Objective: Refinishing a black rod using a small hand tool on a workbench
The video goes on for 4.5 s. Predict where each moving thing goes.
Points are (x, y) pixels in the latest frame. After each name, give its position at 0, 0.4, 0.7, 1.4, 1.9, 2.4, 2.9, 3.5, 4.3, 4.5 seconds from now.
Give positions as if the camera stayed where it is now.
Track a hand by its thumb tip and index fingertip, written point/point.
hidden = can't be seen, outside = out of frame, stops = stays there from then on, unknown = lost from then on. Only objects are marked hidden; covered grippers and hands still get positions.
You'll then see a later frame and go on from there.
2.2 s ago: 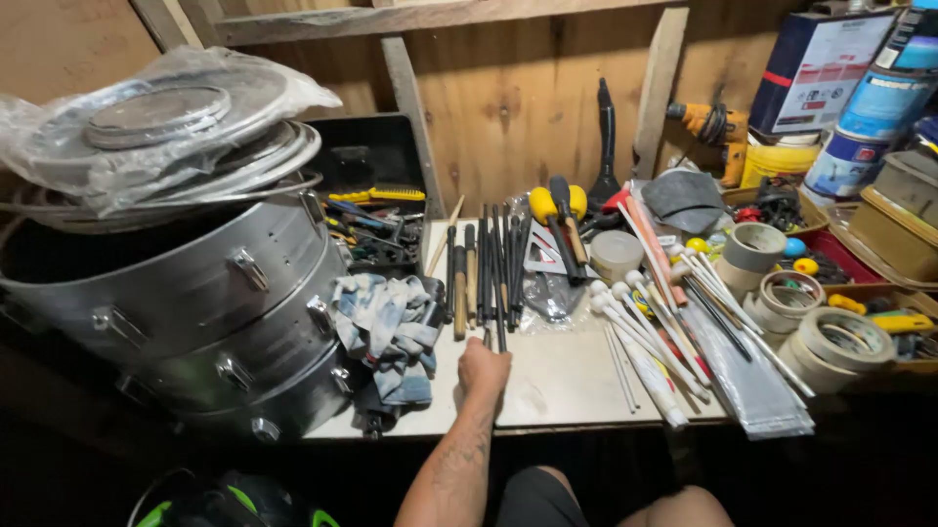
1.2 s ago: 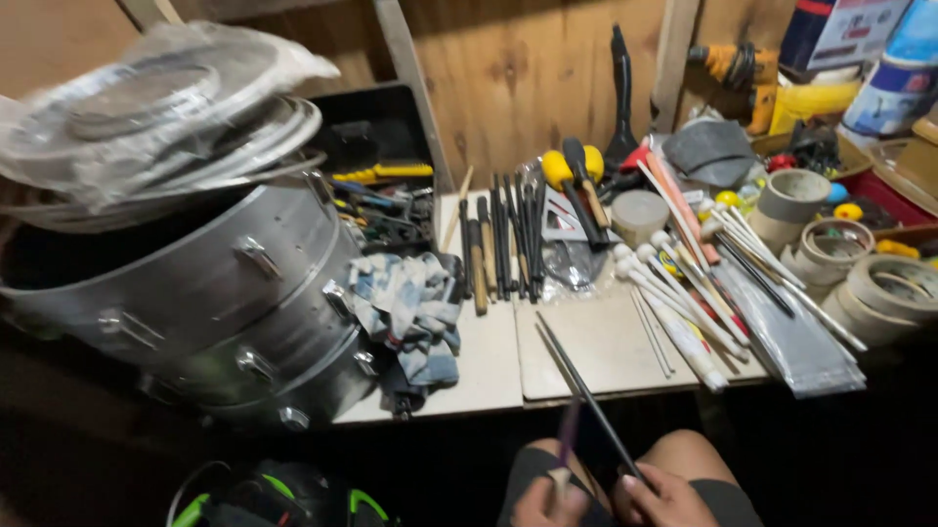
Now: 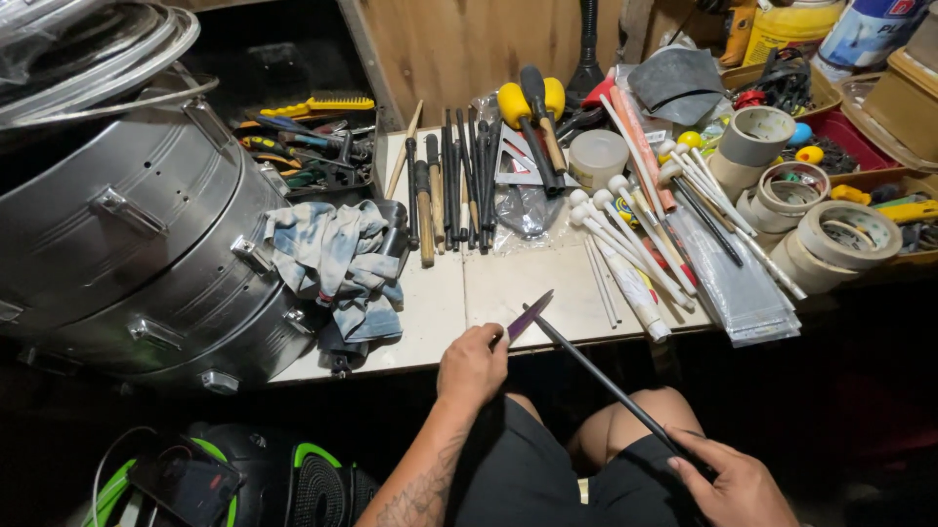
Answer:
small knife with purple blade: (509, 334) (533, 344) (520, 334) (521, 331) (518, 333) (525, 336) (536, 348) (572, 379) (513, 320) (534, 335)
left hand: (504, 339)/(500, 330) (524, 352)/(524, 341) (515, 341)/(512, 334) (514, 342)/(513, 332) (512, 341)/(509, 332) (516, 353)/(515, 339) (526, 358)/(526, 353) (561, 388)/(564, 380) (514, 326)/(514, 307) (531, 337)/(535, 317)
right hand: (676, 462)/(671, 429) (676, 458)/(670, 428) (670, 453)/(663, 423) (658, 448)/(652, 417) (654, 443)/(643, 421) (645, 440)/(637, 431) (646, 438)/(643, 422) (649, 436)/(647, 422) (653, 451)/(647, 422) (653, 446)/(647, 422)

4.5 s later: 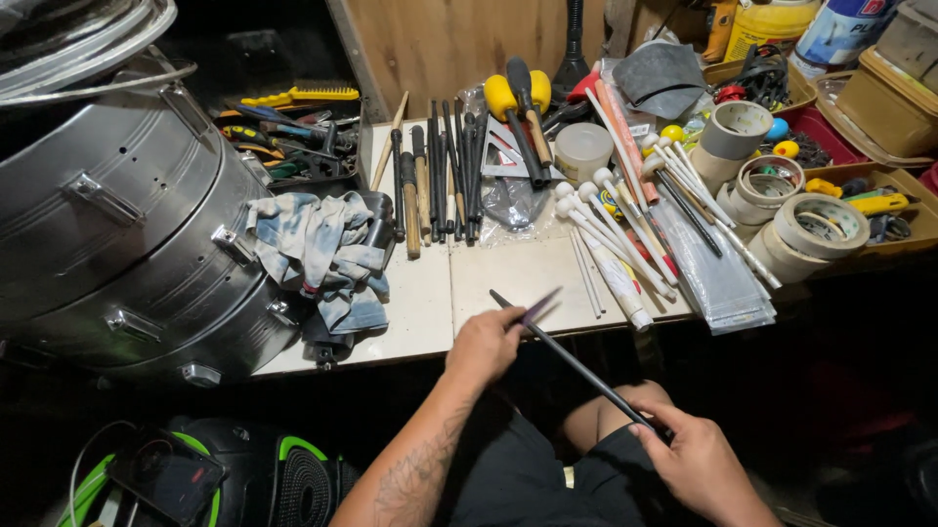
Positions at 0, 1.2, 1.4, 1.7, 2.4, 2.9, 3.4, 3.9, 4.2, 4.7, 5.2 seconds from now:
black rod: (589, 375) (574, 368) (573, 364) (571, 367) (572, 367) (573, 367) (573, 368) (582, 372) (575, 373) stops
small knife with purple blade: (520, 324) (529, 335) (532, 333) (519, 328) (564, 367) (531, 346) (555, 365) (500, 322) (499, 327) (506, 324) (540, 346)
left hand: (517, 326)/(521, 306) (534, 345)/(536, 324) (531, 348)/(537, 323) (521, 342)/(521, 320) (557, 388)/(565, 356) (527, 362)/(539, 330) (551, 385)/(557, 357) (500, 344)/(498, 315) (499, 341)/(501, 319) (509, 332)/(508, 313) (540, 365)/(549, 335)
right hand: (635, 430)/(630, 407) (616, 416)/(611, 392) (613, 414)/(610, 389) (611, 413)/(608, 389) (610, 415)/(609, 400) (613, 414)/(608, 408) (624, 418)/(617, 415) (648, 412)/(660, 441) (626, 429)/(615, 403) (626, 418)/(614, 397) (624, 415)/(612, 393)

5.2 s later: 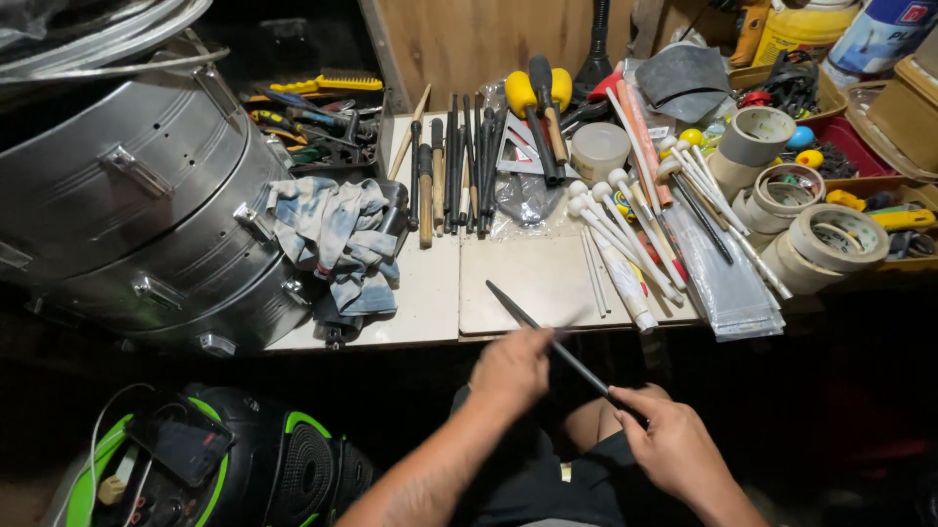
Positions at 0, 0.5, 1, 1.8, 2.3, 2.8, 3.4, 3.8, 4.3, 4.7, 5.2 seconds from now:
small knife with purple blade: (542, 341) (524, 326) (543, 343) (536, 339) (554, 365) (535, 344) (560, 360) (565, 367) (542, 352) (551, 365) (546, 371)
left hand: (541, 360)/(551, 331) (523, 341)/(531, 315) (539, 361)/(550, 334) (532, 359)/(543, 337) (553, 378)/(558, 354) (531, 357)/(539, 335) (560, 376)/(567, 351) (563, 380)/(571, 358) (540, 366)/(547, 341) (549, 382)/(557, 357) (543, 384)/(553, 361)
right hand: (620, 414)/(610, 392) (622, 416)/(612, 394) (620, 407)/(610, 390) (602, 400)/(592, 386) (596, 404)/(590, 390) (599, 404)/(590, 392) (597, 400)/(588, 389) (596, 398)/(585, 391) (591, 399)/(584, 400) (591, 399)/(580, 405) (589, 396)/(591, 416)

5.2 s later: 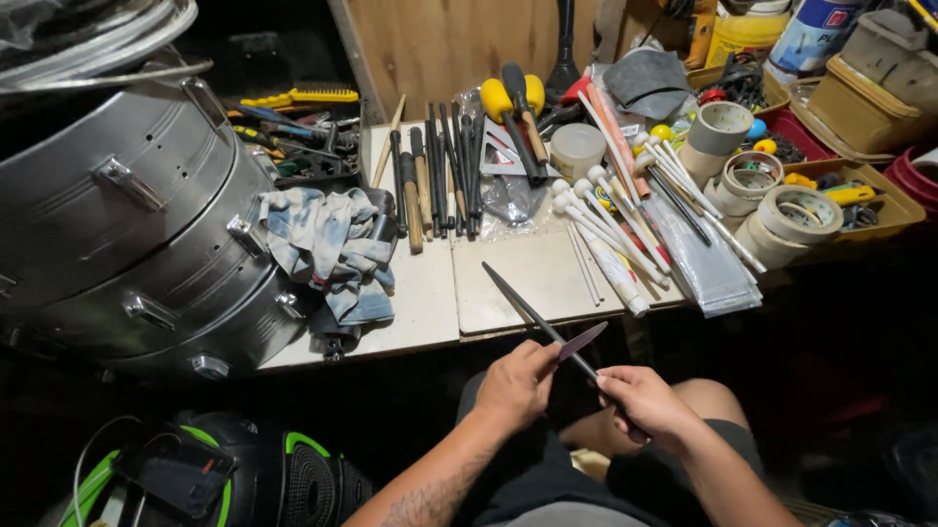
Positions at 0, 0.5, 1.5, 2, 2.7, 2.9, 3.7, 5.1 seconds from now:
black rod: (567, 351) (573, 354) (580, 350) (580, 348) (589, 338) (589, 340) (591, 338) (593, 352)
small knife with purple blade: (557, 357) (557, 346) (508, 297) (568, 351) (586, 351) (559, 338) (560, 317) (502, 285)
left hand: (555, 370)/(562, 348) (554, 362)/(565, 339) (511, 303)/(512, 287) (566, 366)/(573, 344) (579, 368)/(588, 343) (554, 350)/(565, 327) (561, 332)/(560, 309) (502, 293)/(506, 277)
right hand: (598, 379)/(602, 397) (604, 380)/(612, 404) (631, 398)/(620, 389) (629, 392)/(617, 384) (637, 389)/(630, 373) (640, 389)/(632, 371) (635, 384)/(628, 367) (646, 404)/(638, 390)

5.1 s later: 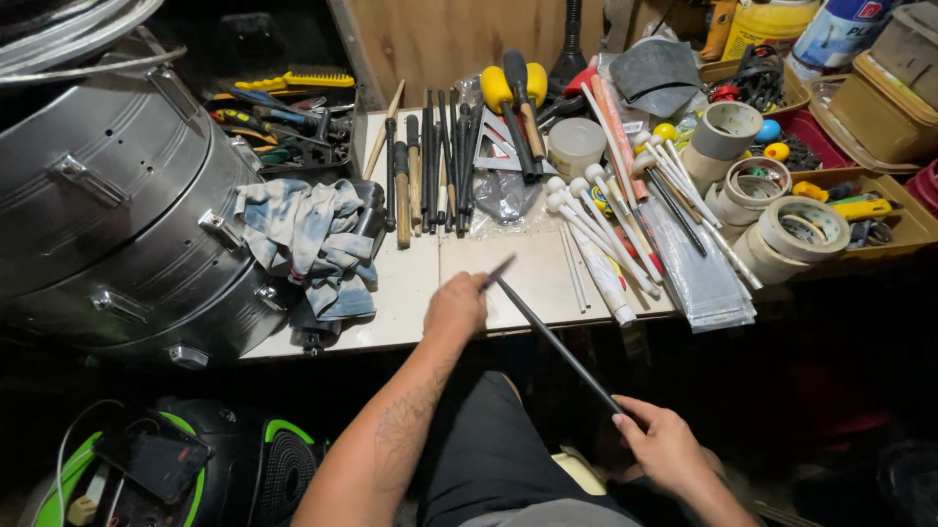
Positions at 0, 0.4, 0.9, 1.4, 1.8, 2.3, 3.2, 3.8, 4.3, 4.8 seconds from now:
black rod: (572, 360) (571, 356) (570, 355) (571, 354) (568, 356) (565, 354) (558, 352) stops
small knife with purple blade: (482, 287) (486, 291) (475, 285) (489, 300) (510, 305) (502, 309) (492, 296) (534, 338) (515, 323) (504, 320)
left hand: (481, 296)/(488, 279) (487, 300)/(490, 285) (473, 291)/(479, 281) (492, 310)/(493, 296) (516, 311)/(516, 306) (506, 314)/(507, 306) (490, 314)/(499, 277) (527, 355)/(549, 320) (508, 344)/(532, 304) (504, 330)/(511, 301)
right hand: (619, 418)/(614, 402) (625, 416)/(620, 396) (625, 417)/(621, 396) (621, 417)/(618, 389) (617, 412)/(613, 389) (613, 408)/(609, 388) (607, 396)/(594, 396) (599, 391)/(584, 399) (599, 389)/(585, 400) (601, 393)/(583, 389)

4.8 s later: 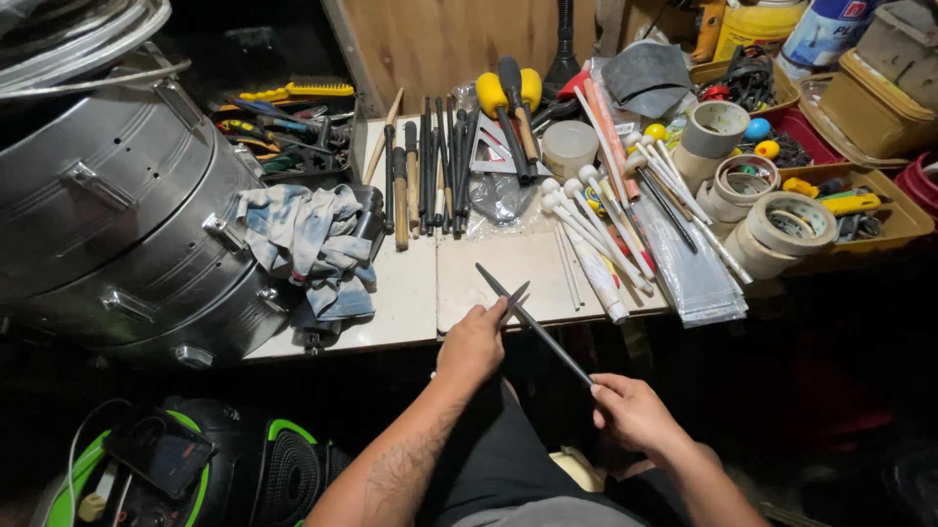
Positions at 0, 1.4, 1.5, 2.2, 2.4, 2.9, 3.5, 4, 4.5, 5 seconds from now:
black rod: (553, 346) (562, 358) (565, 360) (562, 350) (561, 353) (557, 353) (556, 348) (568, 348) (560, 354) (561, 331)
small knife with purple blade: (498, 318) (484, 302) (477, 295) (494, 309) (506, 327) (502, 306) (446, 265) (468, 291) (388, 356) (384, 391)
left hand: (498, 327)/(505, 299) (495, 304)/(492, 284) (479, 301)/(484, 279) (496, 320)/(508, 291) (503, 342)/(531, 298) (505, 316)/(512, 288) (446, 284)/(453, 254) (461, 311)/(452, 293) (391, 392)/(382, 377) (386, 412)/(377, 412)
right hand: (595, 388)/(578, 385) (605, 406)/(597, 398) (611, 409)/(596, 401) (612, 397)/(598, 392) (607, 400)/(594, 398) (601, 406)/(590, 399) (604, 407)/(597, 399) (621, 408)/(613, 398) (618, 412)/(610, 401) (614, 397)/(610, 383)

